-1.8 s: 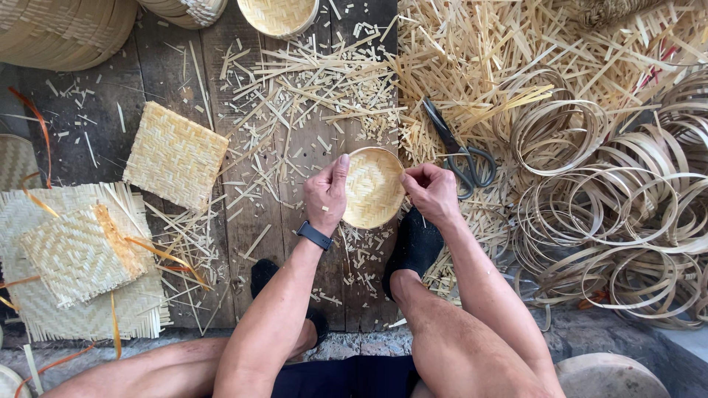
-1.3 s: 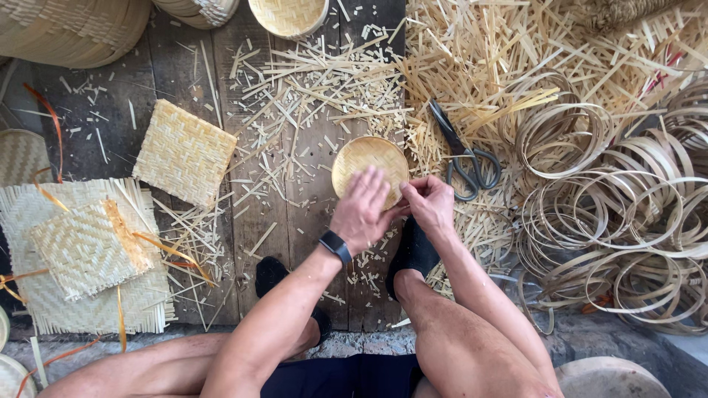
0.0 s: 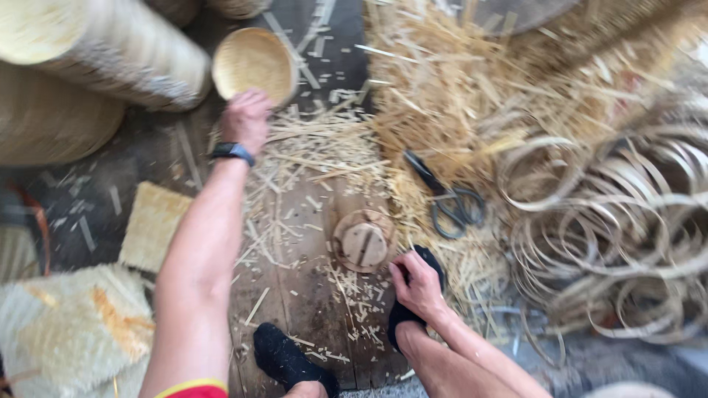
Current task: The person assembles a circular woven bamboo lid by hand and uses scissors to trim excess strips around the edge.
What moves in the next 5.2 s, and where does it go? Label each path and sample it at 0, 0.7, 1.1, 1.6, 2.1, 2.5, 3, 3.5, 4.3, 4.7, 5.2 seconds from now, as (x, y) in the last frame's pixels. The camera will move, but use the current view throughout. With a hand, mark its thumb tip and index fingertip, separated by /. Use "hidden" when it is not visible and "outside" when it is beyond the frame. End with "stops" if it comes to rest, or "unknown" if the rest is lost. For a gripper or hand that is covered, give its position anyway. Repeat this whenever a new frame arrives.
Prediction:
thin bamboo ring: hidden hidden hidden hidden hidden hidden hidden hidden (611, 314) (644, 258) (515, 265)
bundle of bamboo rings: hidden (585, 308) (585, 308) (571, 293) (574, 282) (580, 303) (553, 298) (521, 297) (497, 296) (519, 314) (485, 325)
left hand: (267, 111)/(270, 105) (303, 230)/(304, 215) (309, 252)/(313, 236) (309, 252)/(315, 238) (312, 255)/(317, 241) (412, 267)/(416, 249) (537, 326)/(529, 277) (500, 302)/(498, 280) (486, 321)/(480, 287) (508, 315)/(507, 282) (468, 228)/(493, 239)
right hand: (392, 266)/(395, 264) (671, 351)/(695, 361) (652, 342)/(679, 365) (533, 306)/(591, 317) (551, 289)/(566, 296) (614, 321)/(599, 306) (578, 313)/(565, 297) (614, 335)/(590, 332) (582, 278)/(590, 265) (616, 306)/(616, 302) (510, 327)/(503, 301)

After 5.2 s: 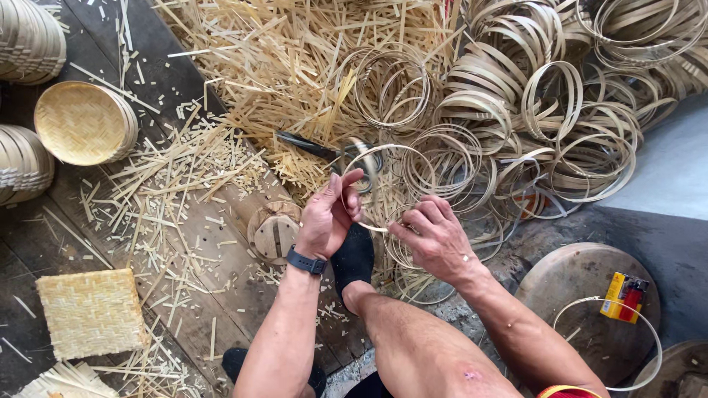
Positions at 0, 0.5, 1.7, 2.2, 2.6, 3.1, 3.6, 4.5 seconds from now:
round wooden mold: (277, 233) (277, 233) (277, 233) (277, 233) (277, 233) (277, 233) (253, 249) hidden
square woven bamboo mat: (93, 313) (93, 313) (93, 313) (93, 313) (93, 313) (75, 338) outside (253, 242)
thin bamboo ring: (389, 188) (378, 198) (346, 241) (322, 239) (435, 166) hidden hidden hidden
left hand: (333, 175)/(362, 174) (333, 186)/(334, 172) (298, 176)/(309, 213) (268, 198)/(295, 210) (138, 295)/(111, 292) (124, 351)/(104, 348) outside (269, 287)/(268, 275)
right hand: (412, 243)/(393, 225) (417, 228)/(410, 224) (316, 208)/(310, 201) (318, 198)/(316, 194) (404, 140)/(401, 149) (313, 244)/(316, 239) (247, 282)/(235, 231) (284, 214)/(283, 214)

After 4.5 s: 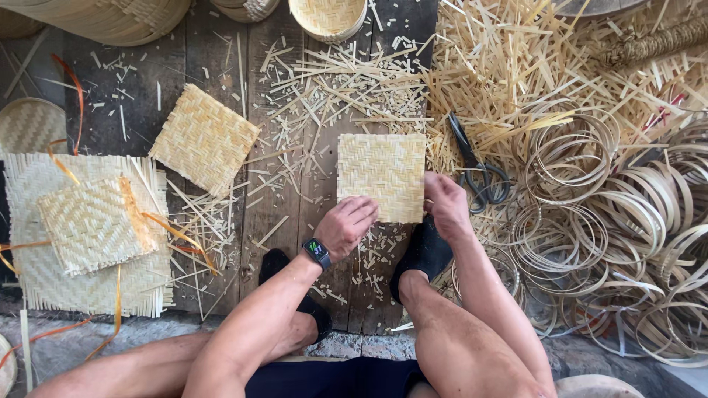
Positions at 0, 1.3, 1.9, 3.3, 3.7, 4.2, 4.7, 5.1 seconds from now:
square woven bamboo mat: (381, 177) (402, 174) (376, 171) stops
thin bamboo ring: outside outside outside (460, 288) (430, 283) (400, 202) (387, 229) (380, 188)
left hand: (371, 220)/(378, 211) (385, 207)/(385, 199) (349, 179)/(336, 167) (437, 242)/(462, 243) (376, 195)/(387, 255) (325, 173)/(352, 172) (363, 181)/(345, 198) (340, 159)/(342, 162)
right hand: (428, 177)/(419, 175) (391, 212)/(389, 189) (387, 206)/(393, 175) (457, 288)/(453, 265) (418, 260)/(414, 254) (479, 191)/(442, 199) (417, 193)/(438, 227) (418, 182)/(418, 186)

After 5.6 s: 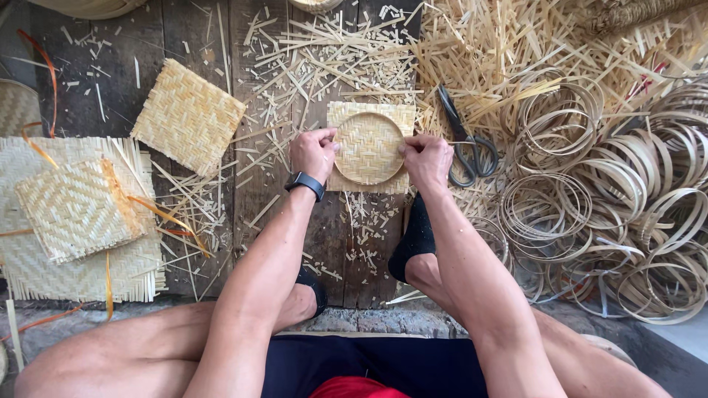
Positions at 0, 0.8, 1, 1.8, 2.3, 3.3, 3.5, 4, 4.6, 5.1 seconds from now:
square woven bamboo mat: (370, 147) (370, 147) (370, 147) (370, 147) (370, 147) (362, 148) (368, 137) (385, 145) (380, 145) (371, 152)
thin bamboo ring: (368, 148) (380, 156) (381, 159) (367, 150) (367, 147) (365, 158) (373, 151) (387, 148) (380, 146) (378, 146)
left hand: (335, 147)/(333, 132) (331, 141)/(328, 143) (332, 145)/(329, 147) (333, 148)/(331, 140) (334, 146)/(329, 138) (334, 143)/(326, 138) (337, 134)/(332, 123) (382, 112)/(382, 112) (381, 109)/(374, 112) (371, 112)/(360, 102)
right hand: (402, 148)/(408, 141) (423, 142)/(425, 147) (422, 144)/(425, 148) (403, 145)/(404, 140) (401, 144)/(405, 139) (400, 150)/(404, 145) (400, 147)/(401, 155) (371, 179)/(371, 190) (406, 127)/(409, 141) (390, 94)/(388, 105)

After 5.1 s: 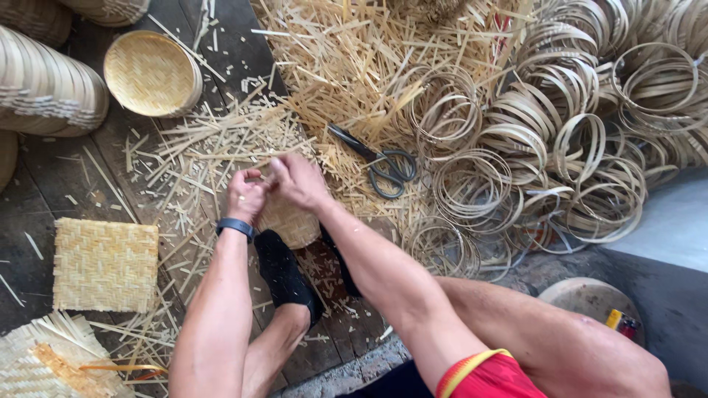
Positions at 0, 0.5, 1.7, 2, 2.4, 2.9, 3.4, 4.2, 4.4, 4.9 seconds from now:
round wooden mold: hidden hidden hidden hidden (291, 229) (296, 214) (300, 214) (300, 212) (299, 213) (304, 210)
black scissors: (376, 159) (376, 159) (376, 159) (376, 159) (373, 166) (390, 178) (357, 198) (361, 185) (356, 187) (362, 184)
thin bamboo ring: (289, 213) (287, 221) (288, 217) (295, 203) (291, 229) (295, 215) (297, 214) stops
left hand: (273, 180)/(259, 174) (250, 209)/(250, 213) (260, 222)/(254, 216) (285, 234)/(281, 221) (303, 247)/(285, 232) (321, 225)/(294, 194) (326, 223)/(280, 200) (323, 227)/(296, 189) (318, 228)/(295, 188) (328, 218)/(299, 190)
right hand: (276, 163)/(282, 170) (248, 191)/(275, 186) (377, 119)/(391, 117) (431, 192)/(435, 188) (393, 192)/(399, 170) (381, 214)/(397, 209) (363, 215)/(380, 194) (367, 195)/(384, 177) (368, 192)/(384, 179) (379, 188)/(387, 175)

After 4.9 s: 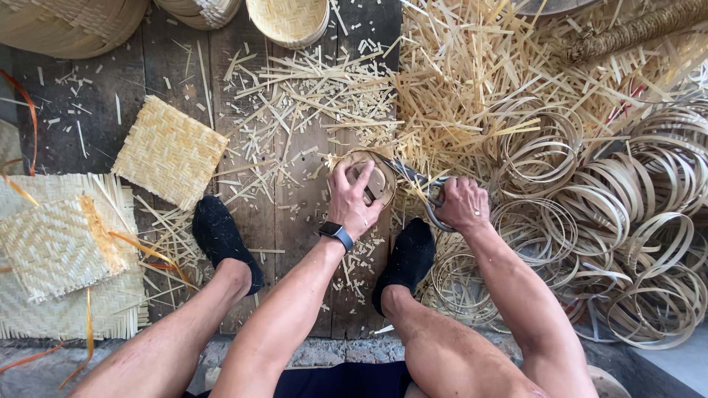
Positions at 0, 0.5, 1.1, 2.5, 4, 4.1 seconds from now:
round wooden mold: (365, 181) (366, 185) (365, 186) (367, 188) (373, 205) (373, 205)
black scissors: (423, 184) (425, 187) (415, 178) (414, 182) (443, 171) (443, 171)
square woven bamboo mat: (363, 180) (363, 183) (364, 183) (367, 187) (375, 203) (375, 203)
thin bamboo ring: (363, 180) (363, 184) (364, 184) (367, 188) (375, 203) (375, 203)
left hand: (382, 199)/(370, 161) (369, 209)/(382, 175) (380, 203)/(364, 163) (379, 208)/(386, 172) (384, 171)/(376, 169) (384, 171)/(376, 168)
right hand: (439, 195)/(452, 186) (446, 198)/(458, 186) (438, 196)/(449, 181) (433, 200)/(450, 185) (399, 192)/(400, 193) (400, 192)/(401, 192)

